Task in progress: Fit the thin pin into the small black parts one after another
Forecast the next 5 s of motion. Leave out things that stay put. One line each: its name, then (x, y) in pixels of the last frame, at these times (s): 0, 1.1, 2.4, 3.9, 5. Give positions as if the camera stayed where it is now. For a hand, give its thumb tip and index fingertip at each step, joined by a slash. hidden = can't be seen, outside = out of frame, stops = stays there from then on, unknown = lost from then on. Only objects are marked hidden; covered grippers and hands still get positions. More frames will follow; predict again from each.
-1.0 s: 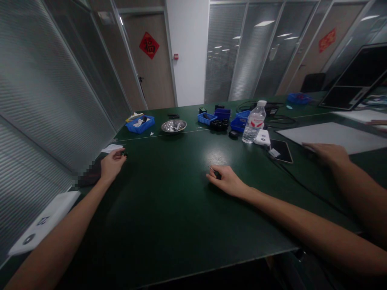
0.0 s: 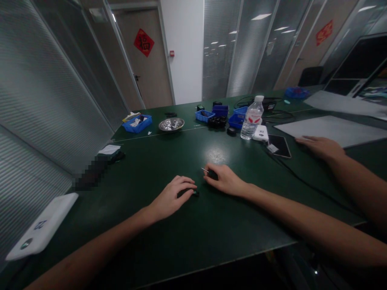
thin metal pin tool: (205, 170) (197, 181) stops
small black plastic part: (195, 193) (186, 183) stops
left hand: (192, 192)/(199, 189) (185, 187)/(187, 183) (186, 188)/(189, 184) (189, 190)/(192, 187) (188, 185)/(190, 183)
right hand: (207, 179)/(206, 177) (207, 186)/(200, 182) (207, 185)/(200, 182) (205, 189)/(199, 185) (205, 189)/(196, 183)

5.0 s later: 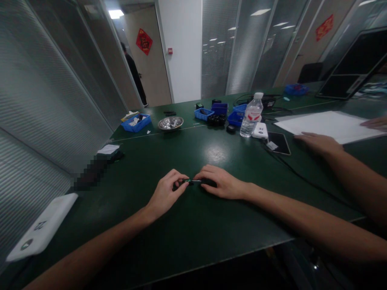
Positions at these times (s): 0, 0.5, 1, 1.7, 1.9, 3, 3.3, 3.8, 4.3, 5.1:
thin metal pin tool: (197, 181) (197, 184) (197, 186) (196, 189) (196, 190) (195, 190) (195, 191) (195, 191) (194, 190) (196, 185)
small black plastic part: (188, 182) (189, 186) (189, 189) (190, 191) (189, 192) (189, 191) (189, 191) (189, 191) (189, 188) (189, 192)
left hand: (187, 184)/(190, 181) (190, 189)/(193, 186) (191, 194)/(195, 191) (192, 196)/(197, 192) (193, 197)/(197, 193) (193, 196)/(195, 190) (193, 197)/(196, 190) (192, 196)/(195, 191) (192, 195)/(194, 188) (186, 182)/(188, 183)
right hand: (204, 187)/(196, 182) (204, 188)/(197, 185) (202, 189)/(196, 187) (200, 193)/(199, 193) (199, 193)/(199, 195) (199, 194)/(198, 195) (199, 194)/(199, 195) (199, 194)/(198, 195) (199, 194)/(198, 195) (200, 189)/(199, 190)

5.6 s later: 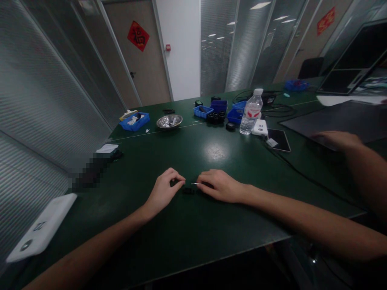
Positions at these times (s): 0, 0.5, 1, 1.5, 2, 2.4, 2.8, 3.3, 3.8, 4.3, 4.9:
small black plastic part: (188, 191) (188, 187) (165, 165) (123, 159) (122, 159) (122, 159) (122, 159) (122, 159) hidden hidden hidden
tiny green insert: hidden hidden (183, 183) (183, 183) (183, 183) (183, 183) (169, 167) hidden hidden hidden hidden
left hand: (184, 182)/(185, 182) (188, 187)/(191, 182) (167, 168)/(169, 162) (127, 159)/(126, 156) (171, 177)/(177, 171) (180, 185)/(186, 183) (165, 168)/(166, 167) (122, 157)/(120, 157) (124, 157)/(122, 157) (125, 158)/(124, 157) (126, 158)/(125, 158)

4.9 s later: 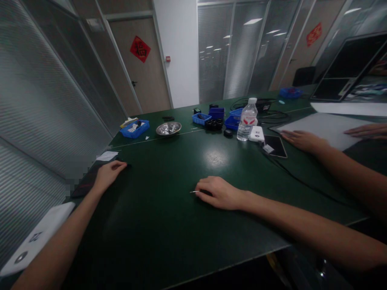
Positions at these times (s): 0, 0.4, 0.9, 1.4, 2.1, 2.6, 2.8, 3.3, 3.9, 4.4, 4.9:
small black plastic part: hidden hidden hidden hidden (117, 160) (118, 159) (118, 161) (118, 162) (119, 162) (125, 165) (182, 191)
left hand: (126, 166)/(125, 165) (125, 167)/(125, 166) (126, 167)/(125, 164) (122, 166)/(120, 163) (116, 163)/(116, 160) (114, 164)/(113, 159) (115, 164)/(114, 159) (115, 164)/(115, 160) (116, 164)/(116, 160) (126, 164)/(125, 160) (183, 194)/(187, 188)

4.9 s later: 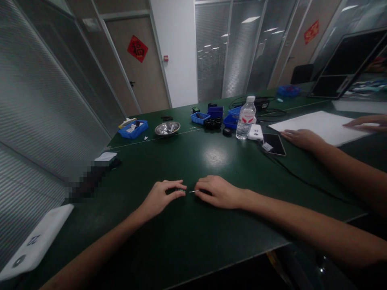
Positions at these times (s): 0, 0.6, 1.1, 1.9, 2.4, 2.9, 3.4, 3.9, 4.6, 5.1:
small black plastic part: (181, 191) (185, 196) (185, 195) (186, 197) (187, 197) (189, 197) (188, 196) (188, 197) (190, 198) (188, 195)
left hand: (182, 194)/(186, 188) (186, 202)/(190, 195) (185, 199)/(188, 194) (186, 203)/(189, 196) (186, 204)/(190, 193) (185, 204)/(191, 196) (185, 202)/(190, 193) (183, 200)/(190, 192) (185, 202)/(192, 195) (186, 200)/(191, 190)

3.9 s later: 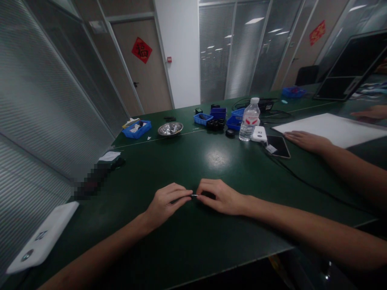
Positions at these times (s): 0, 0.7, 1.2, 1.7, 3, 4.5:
thin metal pin tool: (195, 195) (196, 198) (196, 193) (197, 190) (198, 181) (199, 180)
left hand: (187, 200)/(194, 193) (188, 203)/(196, 196) (189, 201)/(195, 191) (189, 198)/(196, 187) (190, 200)/(197, 189) (194, 216)/(198, 215)
right hand: (200, 199)/(198, 199) (200, 201)/(199, 201) (199, 197)/(200, 199) (199, 194)/(200, 196) (201, 185)/(202, 187) (202, 184)/(202, 185)

